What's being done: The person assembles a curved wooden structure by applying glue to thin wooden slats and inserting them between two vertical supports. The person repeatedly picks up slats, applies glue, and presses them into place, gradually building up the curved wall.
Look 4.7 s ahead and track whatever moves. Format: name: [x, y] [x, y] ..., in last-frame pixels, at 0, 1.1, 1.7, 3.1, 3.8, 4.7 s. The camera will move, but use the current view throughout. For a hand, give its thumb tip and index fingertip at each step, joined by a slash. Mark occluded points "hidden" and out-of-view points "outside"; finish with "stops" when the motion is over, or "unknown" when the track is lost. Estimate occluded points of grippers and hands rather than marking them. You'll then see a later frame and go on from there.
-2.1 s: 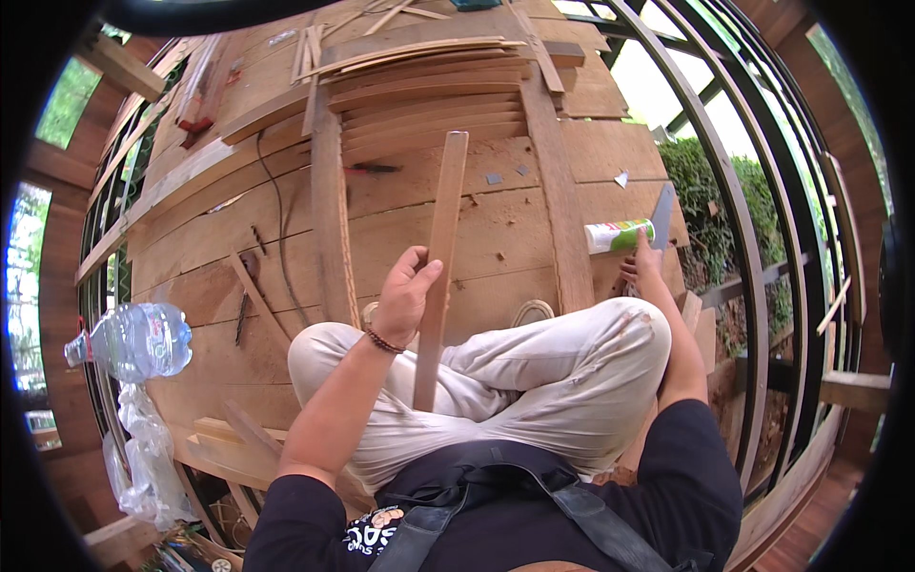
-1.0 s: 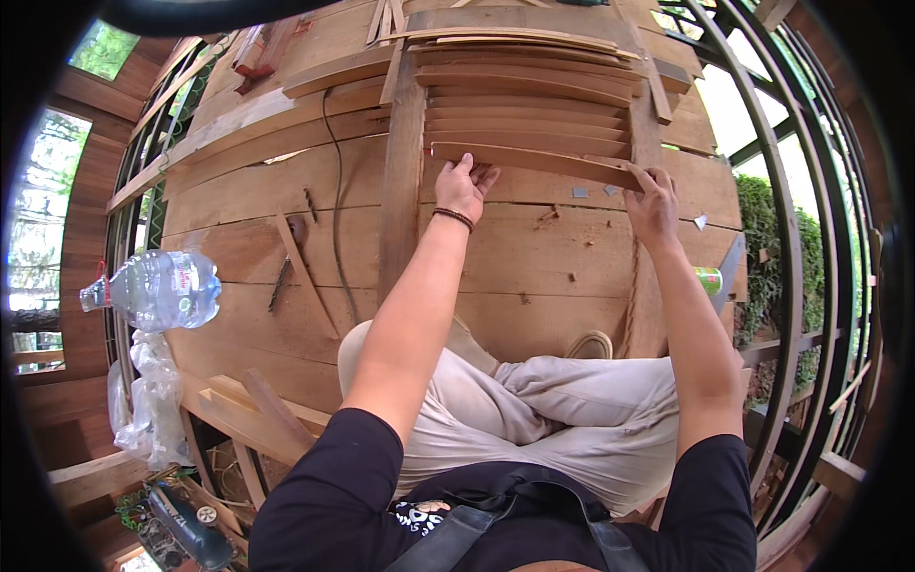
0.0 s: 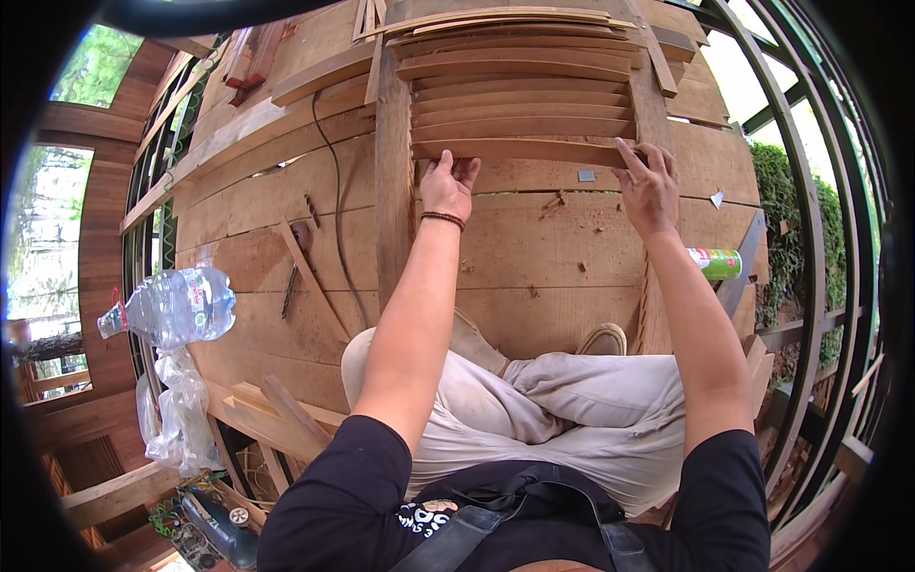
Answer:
thin wooden slat: [523, 149] [539, 149] [529, 150] [535, 146] [549, 130] [496, 183]
left hand: [445, 150]/[446, 145] [458, 151]/[464, 134] [449, 153]/[453, 147] [446, 151]/[450, 145] [440, 148]/[449, 143] [426, 159]/[429, 152]
right hand: [621, 172]/[621, 140] [638, 169]/[646, 148] [624, 172]/[632, 145] [627, 165]/[647, 134] [628, 146]/[641, 106] [519, 244]/[515, 197]

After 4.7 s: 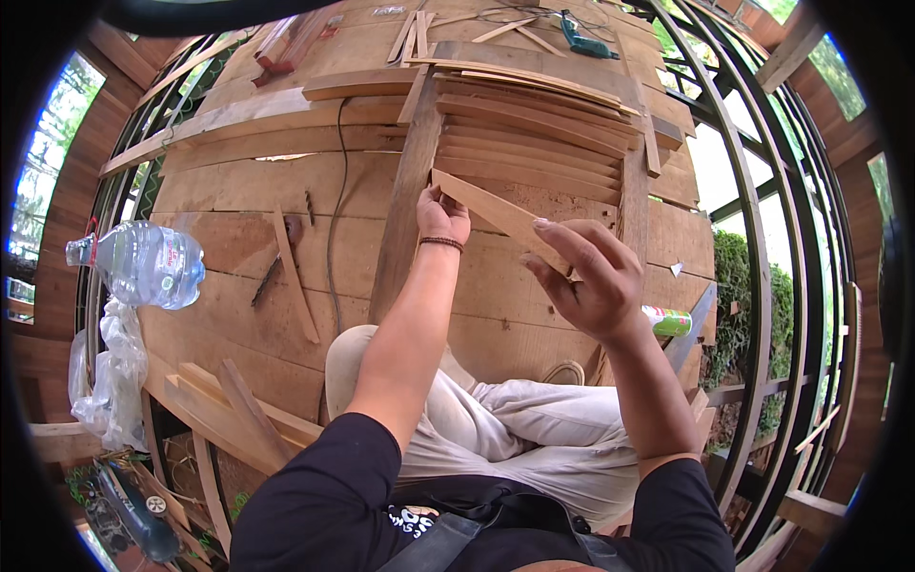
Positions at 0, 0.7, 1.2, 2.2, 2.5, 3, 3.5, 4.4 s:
thin wooden slat: [500, 214] [534, 194] [525, 194] [527, 190] [527, 190] [525, 190] [525, 180] [519, 169]
thick wooden block: [699, 400] [699, 400] [699, 400] [699, 400] [699, 400] [699, 400] [699, 400] [648, 451]
left hand: [436, 182]/[441, 176] [459, 181]/[464, 178] [453, 181]/[456, 178] [452, 178]/[456, 176] [452, 179]/[456, 177] [450, 179]/[452, 175] [460, 191]/[463, 192] [508, 195]/[501, 175]
right hand: [540, 254]/[552, 214] [620, 219]/[627, 210] [612, 217]/[620, 206] [612, 210]/[629, 199] [610, 213]/[628, 200] [608, 219]/[625, 197] [621, 220]/[648, 204] [631, 459]/[653, 464]

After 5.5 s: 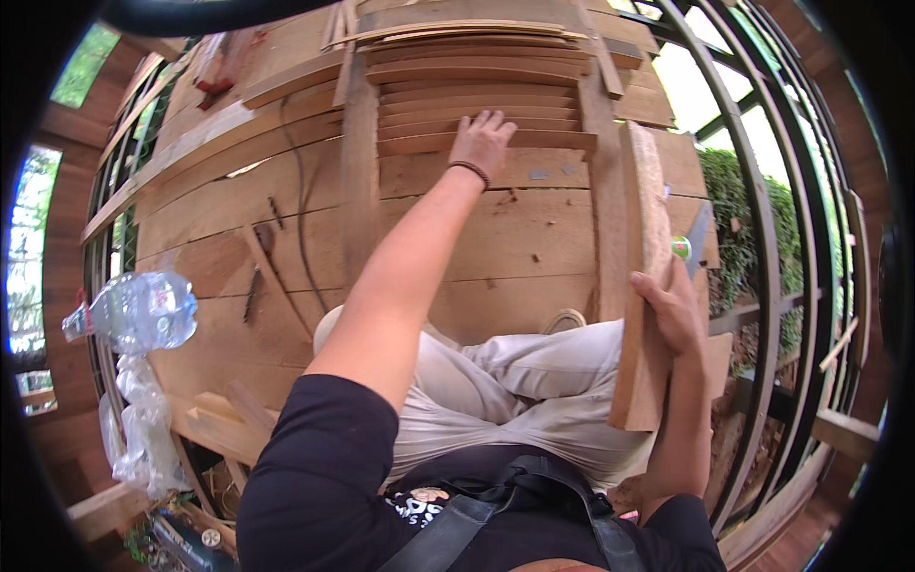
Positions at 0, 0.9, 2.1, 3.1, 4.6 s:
thin wooden slat: [489, 139] [491, 139] [488, 138] [488, 138] [469, 120]
hand saw with brown handle: [696, 243] [696, 243] [696, 243] [696, 243] [661, 270]
thick wooden block: [646, 272] [642, 277] [656, 265] [642, 275] [679, 387]
left hand: [501, 145]/[509, 124] [498, 144]/[510, 125] [496, 143]/[510, 122] [495, 144]/[507, 121] [451, 211]/[458, 194]
right hand: [634, 276]/[654, 249] [624, 285]/[669, 249] [632, 277]/[675, 244] [628, 286]/[669, 248] [620, 334]/[625, 327]

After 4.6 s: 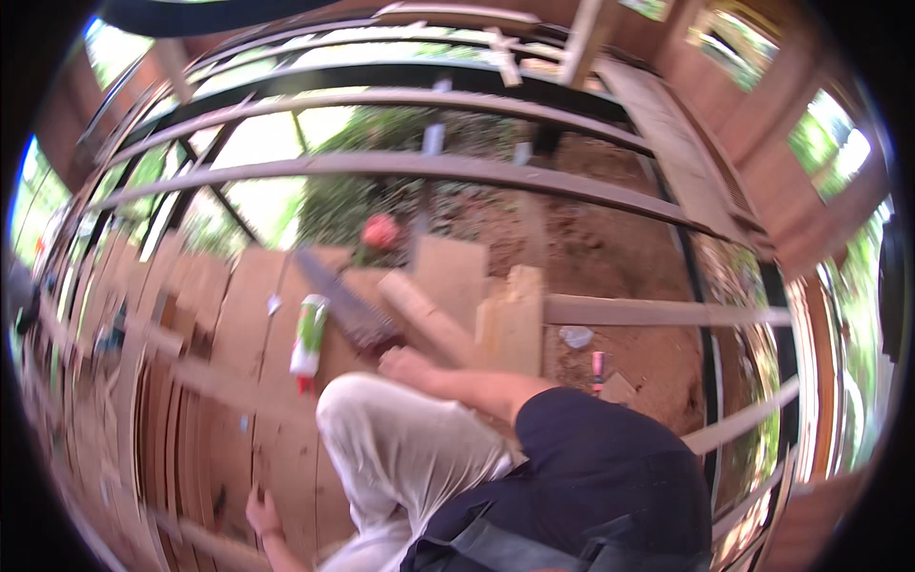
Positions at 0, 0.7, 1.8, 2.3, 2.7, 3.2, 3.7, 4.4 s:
thin wooden slat: [197, 458] [210, 460] stops
hand saw with brown handle: [350, 309] [303, 280] [242, 445] [243, 438] [242, 440] [247, 441] [243, 440] [230, 438]
left hand: [265, 494]/[254, 484] [211, 401]/[203, 398] [216, 394]/[206, 388] [205, 388]/[213, 393] stops
right hand: [392, 375]/[387, 368] [380, 306]/[385, 306] [349, 456]/[355, 450] [355, 459]/[360, 451] [355, 462]/[357, 452] [359, 467]/[359, 456] [356, 468]/[356, 458] [338, 462]/[342, 455]

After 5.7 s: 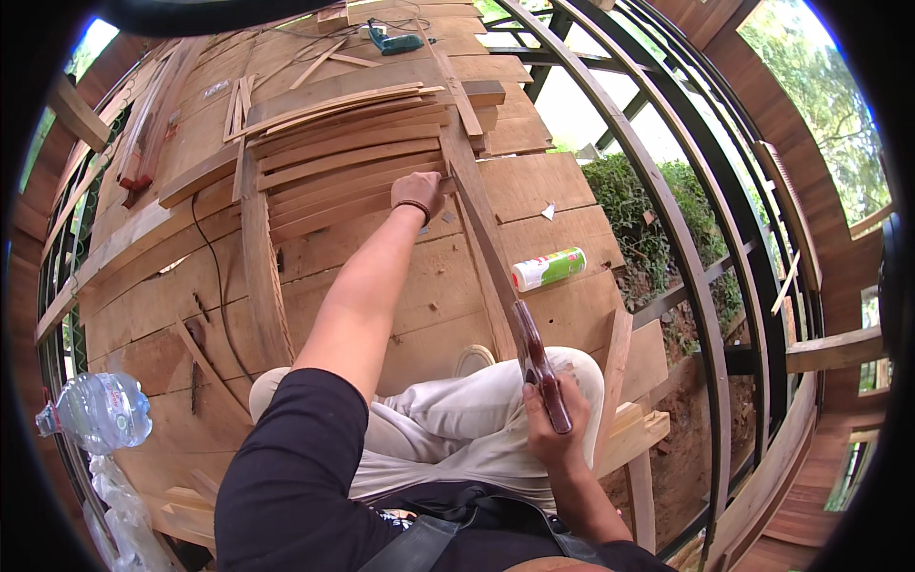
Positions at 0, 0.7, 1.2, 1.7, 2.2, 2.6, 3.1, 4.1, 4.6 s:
hand saw with brown handle: [506, 289] [496, 261] [498, 292] [497, 259] [505, 299] [502, 287] [503, 297] [496, 278] [495, 275]
right hand: [527, 388]/[536, 393] [515, 364]/[524, 370] [518, 386]/[528, 395] [509, 361]/[519, 367] [521, 390]/[530, 394] [519, 382]/[527, 386] [520, 397]/[528, 402] [516, 379]/[523, 383] [514, 374]/[521, 379]

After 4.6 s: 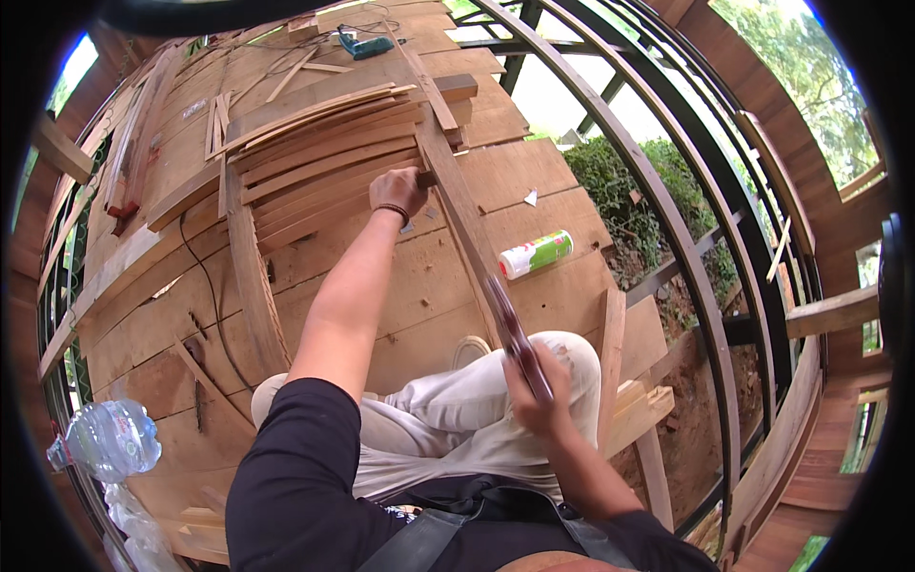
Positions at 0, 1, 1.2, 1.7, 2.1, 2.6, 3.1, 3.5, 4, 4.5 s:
hand saw with brown handle: [480, 263] [633, 300] [599, 314] [575, 299] [572, 283] stops
green and white glue bottle: [536, 253] [536, 253] [536, 253] [536, 253] [536, 253] [537, 254] [545, 248] [547, 191] [405, 137] [377, 151]
left hand: [418, 182]/[417, 178] [428, 186]/[424, 192] [420, 183]/[421, 187] [408, 156]/[404, 154] [418, 196]/[414, 175] [421, 199]/[421, 179] [421, 197]/[421, 182] [420, 200]/[421, 183] [422, 197]/[426, 180] [421, 194]/[428, 178]
right hand: [508, 359]/[516, 364] [631, 377]/[634, 381] [593, 363]/[597, 368] [546, 371]/[555, 369] [560, 299]/[569, 292] [527, 244]/[542, 243] [538, 235]/[541, 251] [540, 190]/[561, 178] [410, 156]/[426, 119] [395, 171]/[397, 136]

